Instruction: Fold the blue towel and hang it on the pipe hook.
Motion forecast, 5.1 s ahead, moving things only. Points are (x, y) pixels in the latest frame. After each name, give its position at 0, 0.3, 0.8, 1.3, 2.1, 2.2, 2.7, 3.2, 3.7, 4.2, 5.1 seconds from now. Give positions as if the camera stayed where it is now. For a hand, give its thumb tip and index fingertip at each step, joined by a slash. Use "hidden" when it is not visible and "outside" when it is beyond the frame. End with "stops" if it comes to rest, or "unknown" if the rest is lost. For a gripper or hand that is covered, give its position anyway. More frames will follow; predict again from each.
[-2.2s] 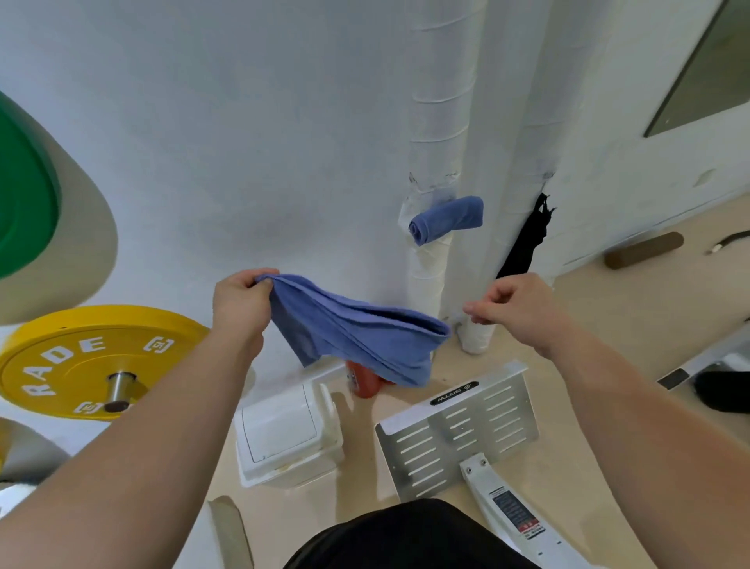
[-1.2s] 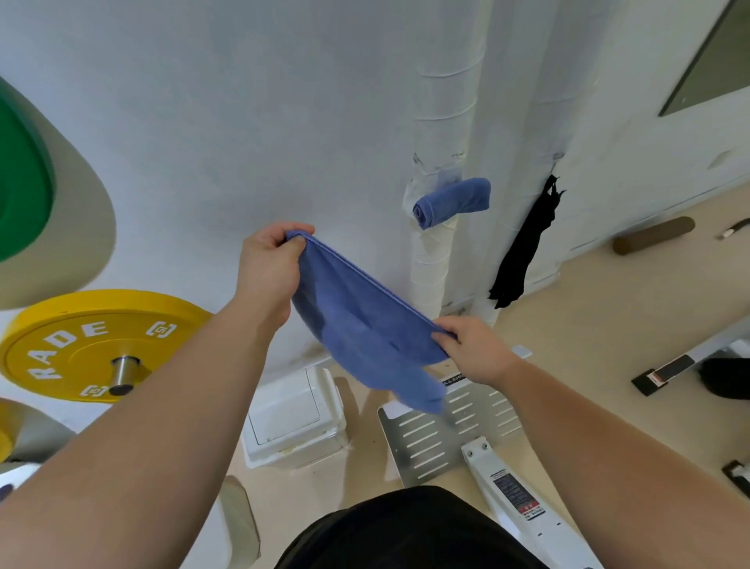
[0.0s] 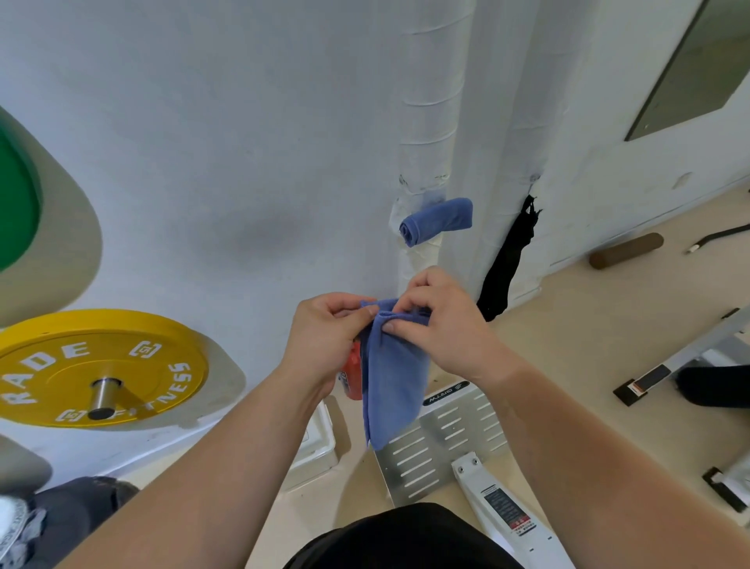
blue towel: (394, 370) (398, 381) (376, 354) (403, 328) (392, 332) (386, 334) (388, 345) (402, 335) (387, 349) (407, 320) (445, 192)
left hand: (375, 310)/(379, 306) (379, 307)/(389, 306) (348, 296)/(358, 293) (336, 308)/(351, 297) (341, 264)/(373, 265) (323, 260)/(354, 258) (316, 304)/(337, 291) (404, 334)/(415, 313) (382, 318)/(398, 280) (373, 323)/(349, 281) (418, 221)/(417, 173)
right hand: (384, 324)/(394, 322) (384, 317)/(401, 314) (424, 325)/(429, 319) (420, 294)/(434, 284) (430, 381)/(414, 336) (437, 387)/(434, 382) (443, 341)/(454, 328) (407, 313)/(414, 301) (401, 363)/(396, 279) (430, 279)/(430, 270) (472, 218)/(457, 162)

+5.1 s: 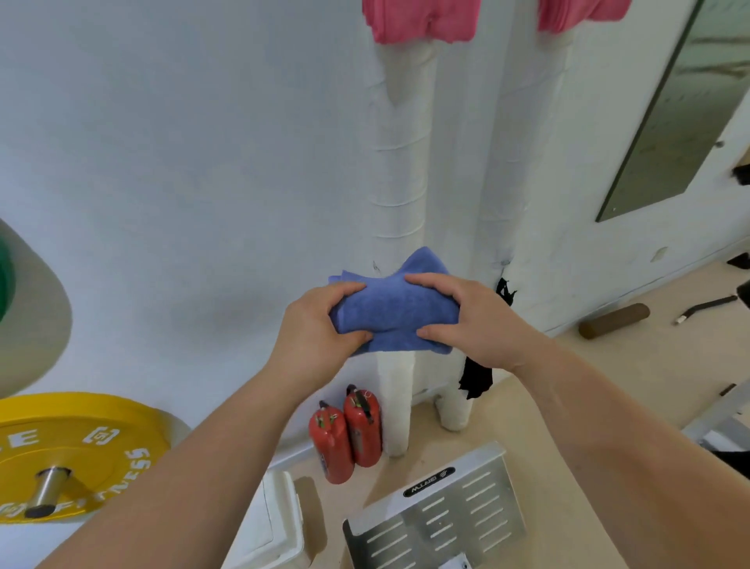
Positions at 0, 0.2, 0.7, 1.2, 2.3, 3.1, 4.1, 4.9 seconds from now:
blue towel: (394, 305) (369, 280) (337, 229) (398, 144) outside outside outside outside
left hand: (367, 332)/(367, 287) (347, 301)/(342, 279) (306, 226)/(305, 178) (358, 137)/(378, 130) outside outside outside outside
right hand: (420, 331)/(404, 277) (396, 301)/(381, 257) (374, 232)/(370, 211) (425, 155)/(426, 108) outside outside outside outside

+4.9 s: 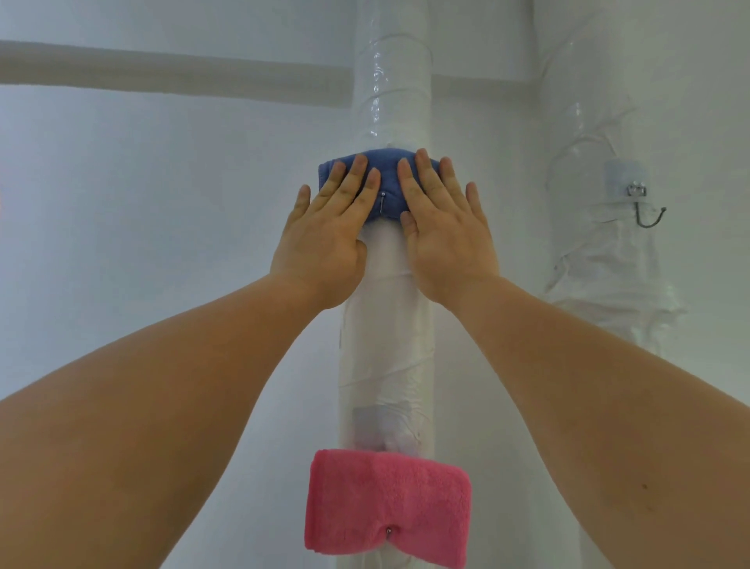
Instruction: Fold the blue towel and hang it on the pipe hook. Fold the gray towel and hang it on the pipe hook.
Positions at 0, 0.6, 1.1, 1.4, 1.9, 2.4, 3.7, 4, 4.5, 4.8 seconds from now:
blue towel: (386, 182) (392, 174) (360, 207) (360, 207) hidden hidden hidden hidden hidden hidden
left hand: (349, 230)/(367, 168) (348, 222)/(369, 146) (242, 337)/(249, 276) (184, 539)/(222, 455) unknown
right hand: (409, 210)/(409, 162) (397, 218)/(421, 147) (343, 322)/(374, 271) (288, 547)/(345, 478) unknown

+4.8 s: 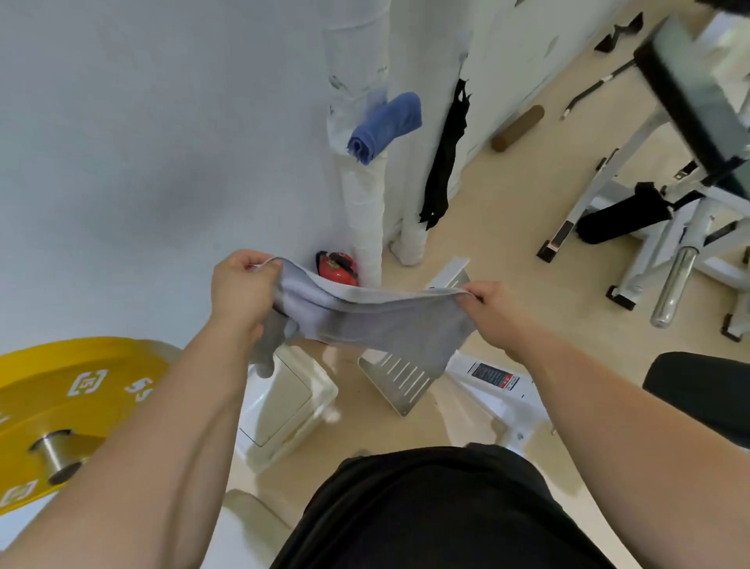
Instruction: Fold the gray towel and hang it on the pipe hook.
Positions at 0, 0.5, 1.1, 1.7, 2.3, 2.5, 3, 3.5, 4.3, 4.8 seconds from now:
gray towel: (369, 320) (404, 305) (510, 212) (517, 264) (520, 267) (519, 271) (512, 246) (441, 216) (454, 205) (421, 205)
left hand: (276, 261)/(277, 260) (391, 261)/(400, 253) (418, 235)/(425, 248) (455, 231)/(466, 236) (449, 227)/(469, 228) (452, 226)/(473, 227) (415, 208)/(433, 218) (321, 184)/(349, 179) (342, 160)/(368, 154) (334, 134)/(363, 123)
right hand: (461, 293)/(459, 309) (406, 257)/(401, 267) (507, 180)/(501, 175) (470, 238)/(468, 228) (456, 228)/(463, 227) (456, 224)/(463, 226) (450, 233)/(469, 235) (476, 243)/(479, 252) (458, 251)/(458, 265) (422, 253)/(418, 252)

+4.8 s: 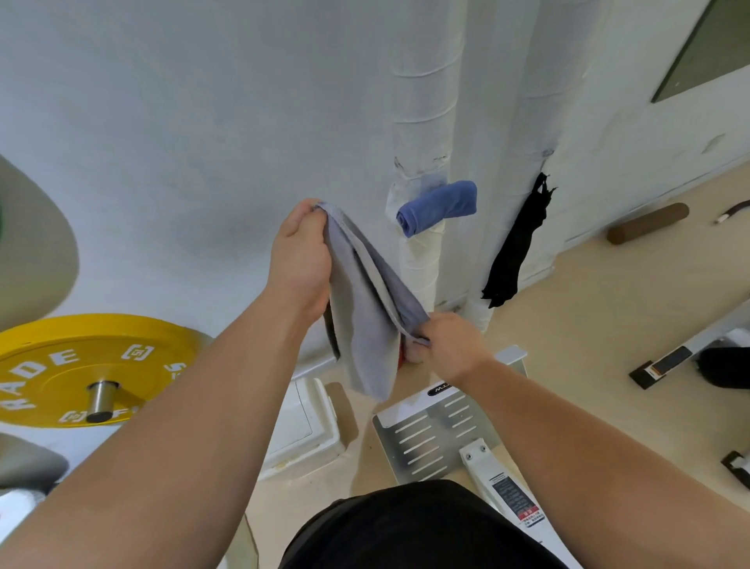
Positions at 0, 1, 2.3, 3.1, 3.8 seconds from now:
gray towel: (367, 305) (398, 321) (427, 363) (415, 310) (441, 317)
left hand: (320, 221)/(340, 218) (302, 261)/(304, 273) (405, 290)/(416, 290) (360, 258)/(372, 261) (432, 280)/(451, 270)
right hand: (412, 341)/(415, 338) (492, 269)/(496, 271) (409, 296)/(424, 294) (448, 271)/(461, 255) (445, 259)/(483, 254)

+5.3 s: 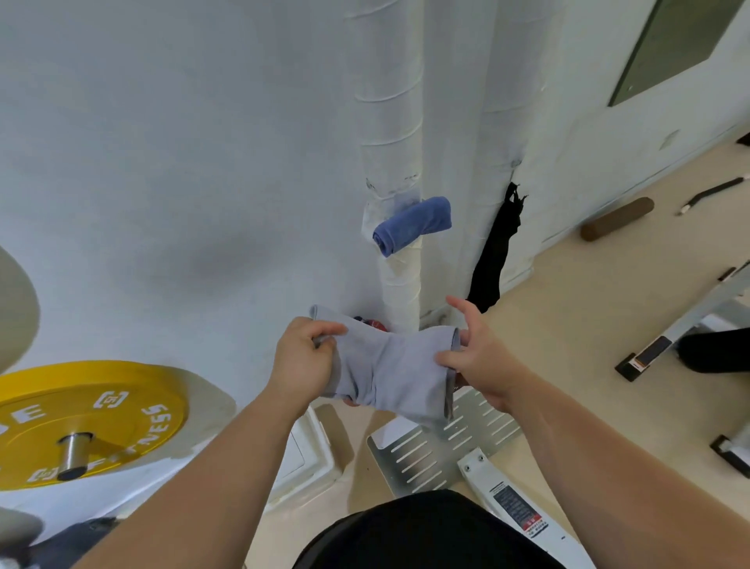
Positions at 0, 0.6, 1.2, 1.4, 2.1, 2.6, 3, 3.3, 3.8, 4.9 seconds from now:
gray towel: (389, 366) (394, 333) (413, 342) (421, 327) (462, 313) (454, 310) (409, 316) (370, 330) (364, 282) outside
left hand: (322, 339)/(346, 331) (405, 347)/(397, 315) (381, 347)/(372, 294) (386, 335)/(364, 284) (421, 291)/(381, 274) (417, 342)/(420, 347) (373, 337)/(345, 308) (352, 357)/(346, 307) (344, 313)/(340, 281) outside
right hand: (435, 360)/(441, 302) (405, 324)/(406, 292) (427, 297)/(438, 267) (442, 284)/(457, 252) (486, 314)/(491, 295) (473, 308)/(475, 282) (432, 315)/(426, 286) (390, 343)/(383, 296) (391, 302)/(377, 254) outside

